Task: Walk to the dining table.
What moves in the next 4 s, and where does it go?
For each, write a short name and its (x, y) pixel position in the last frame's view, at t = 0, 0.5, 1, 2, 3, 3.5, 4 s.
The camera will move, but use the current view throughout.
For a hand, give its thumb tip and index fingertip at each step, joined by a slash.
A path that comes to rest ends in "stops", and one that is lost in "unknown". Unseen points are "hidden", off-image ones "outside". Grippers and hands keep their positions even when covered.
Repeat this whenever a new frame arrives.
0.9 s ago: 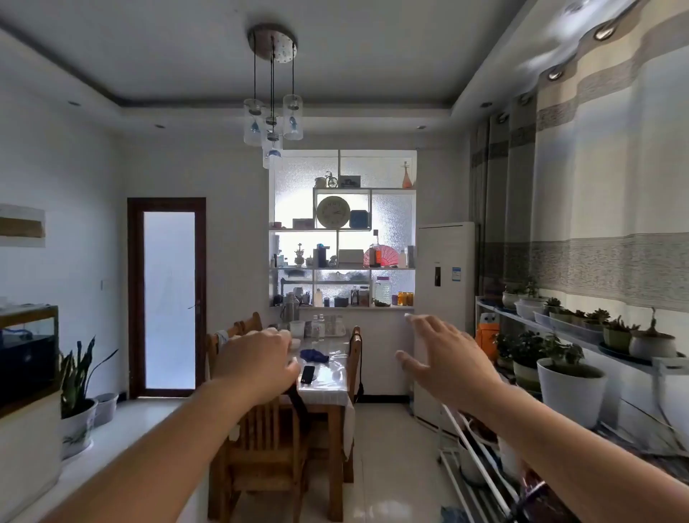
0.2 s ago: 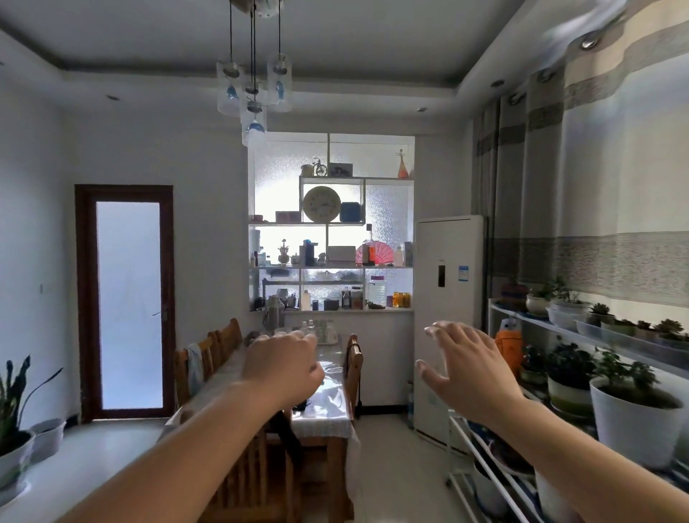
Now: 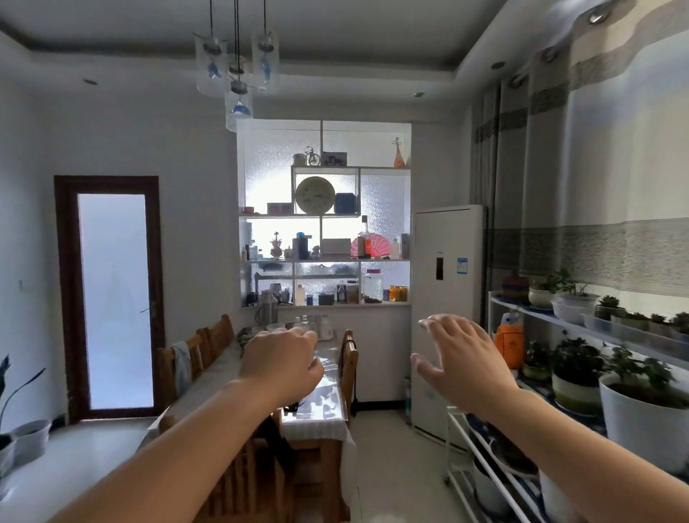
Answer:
left hand: (319, 349)/(314, 346) (388, 295)/(380, 292) (384, 289)/(379, 288) (384, 270)/(380, 270) (359, 269)/(355, 268) (334, 273)/(331, 274) (320, 286)/(318, 288)
right hand: (407, 352)/(417, 311) (439, 301)/(441, 281) (419, 290)/(421, 277) (408, 268)/(408, 260) (372, 270)/(372, 265) (348, 273)/(345, 269) (329, 284)/(324, 281)

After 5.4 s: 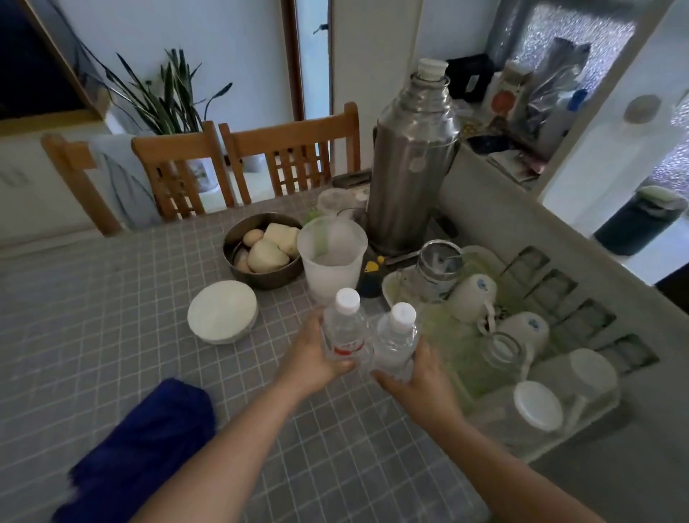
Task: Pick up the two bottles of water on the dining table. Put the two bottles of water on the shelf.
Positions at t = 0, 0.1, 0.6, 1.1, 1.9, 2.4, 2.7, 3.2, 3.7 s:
water bottle with red and white label: (344, 329) (345, 329) (348, 326) (420, 270) hidden hidden hidden hidden hidden
water bottle with white label: (396, 342) (396, 341) (400, 332) (526, 302) hidden hidden hidden hidden hidden
left hand: (367, 358)/(339, 307) (374, 359)/(345, 308) (370, 358)/(340, 308) (467, 282)/(462, 260) unknown
right hand: (370, 374)/(400, 335) (369, 367)/(391, 336) (385, 368)/(405, 335) (539, 312)/(538, 289) unknown

